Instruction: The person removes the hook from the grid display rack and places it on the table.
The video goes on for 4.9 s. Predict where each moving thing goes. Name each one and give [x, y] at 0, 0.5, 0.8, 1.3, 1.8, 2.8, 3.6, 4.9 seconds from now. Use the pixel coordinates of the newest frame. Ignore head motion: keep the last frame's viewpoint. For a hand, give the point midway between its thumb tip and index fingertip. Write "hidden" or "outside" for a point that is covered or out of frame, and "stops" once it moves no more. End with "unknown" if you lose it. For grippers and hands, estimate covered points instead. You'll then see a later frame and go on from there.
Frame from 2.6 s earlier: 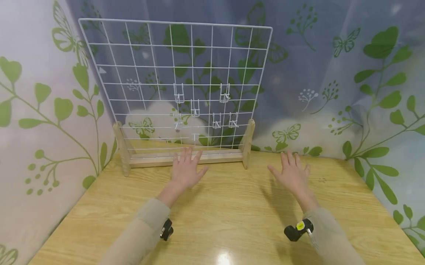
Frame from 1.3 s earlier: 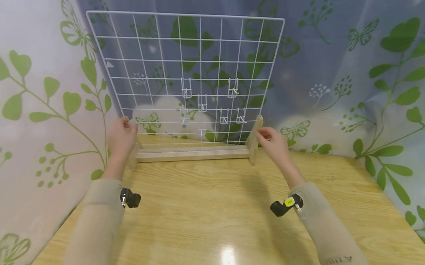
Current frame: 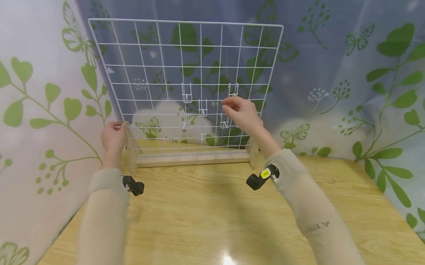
white wire hook: [203, 108] [203, 108] [203, 108] [202, 108] [201, 109] [206, 107] [206, 132] [211, 175]
right hand: [222, 106] [211, 106] [206, 106] [202, 109] [200, 110] [206, 110] [208, 133] [213, 174]

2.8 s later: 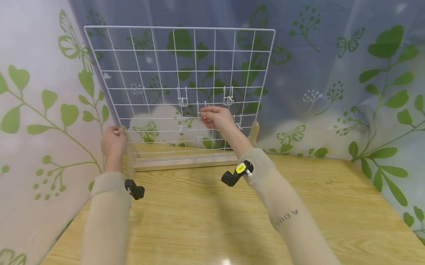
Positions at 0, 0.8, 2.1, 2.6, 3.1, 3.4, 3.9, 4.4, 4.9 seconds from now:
white wire hook: [202, 110] [202, 135] [209, 178] [207, 188] [208, 192] [208, 192] [208, 192] [208, 199] [208, 199]
right hand: [202, 113] [204, 136] [210, 176] [209, 184] [210, 188] [210, 188] [209, 188] [213, 179] [223, 154]

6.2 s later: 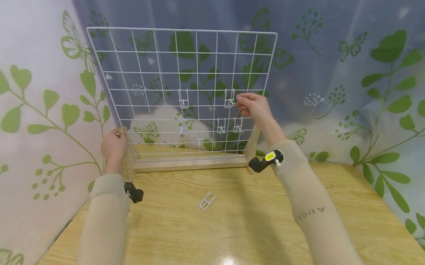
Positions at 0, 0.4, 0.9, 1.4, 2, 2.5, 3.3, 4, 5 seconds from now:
white wire hook: [229, 99] [228, 99] [228, 99] [232, 93] [234, 117] [237, 148] [235, 173] [233, 187] [228, 202]
right hand: [236, 99] [230, 99] [228, 99] [231, 95] [234, 117] [238, 148] [236, 170] [233, 184] [229, 196]

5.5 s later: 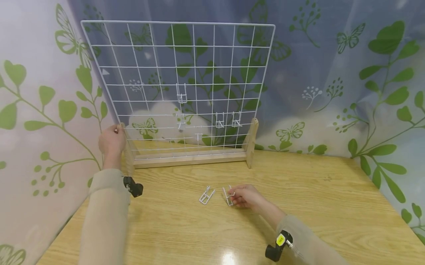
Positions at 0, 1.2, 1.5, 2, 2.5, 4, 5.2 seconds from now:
white wire hook: [182, 94] [182, 94] [182, 94] [182, 94] [182, 94] [179, 95] [180, 85]
right hand: [230, 190] [225, 156] [218, 143] [206, 124] [200, 103] [182, 94] [181, 88]

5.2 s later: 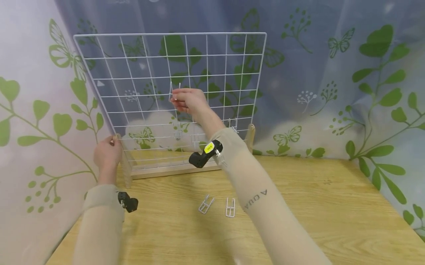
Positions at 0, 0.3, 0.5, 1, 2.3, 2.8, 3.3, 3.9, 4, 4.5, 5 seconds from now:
white wire hook: [175, 93] [180, 93] [189, 99] [211, 120] [249, 171] [247, 190] [245, 199] [245, 203] [246, 205] stops
right hand: [175, 96] [181, 96] [190, 102] [212, 119] [249, 171] [248, 187] [246, 196] [246, 198] [246, 198] [250, 187] [252, 166]

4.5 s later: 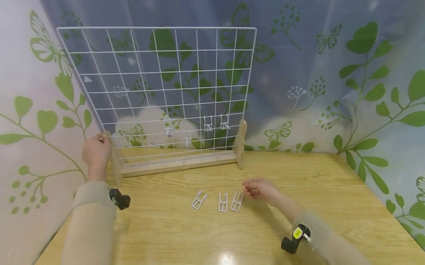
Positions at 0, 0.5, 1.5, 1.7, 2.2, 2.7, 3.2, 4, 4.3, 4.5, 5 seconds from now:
white wire hook: [224, 123] [224, 123] [224, 123] [224, 123] [224, 123] [222, 124] [221, 125] [221, 121] [226, 121] [230, 123] [237, 137]
right hand: [243, 182] [244, 162] [237, 121] [234, 118] [225, 119] [221, 123] [219, 122] [220, 122] [224, 121] [229, 123] [238, 137]

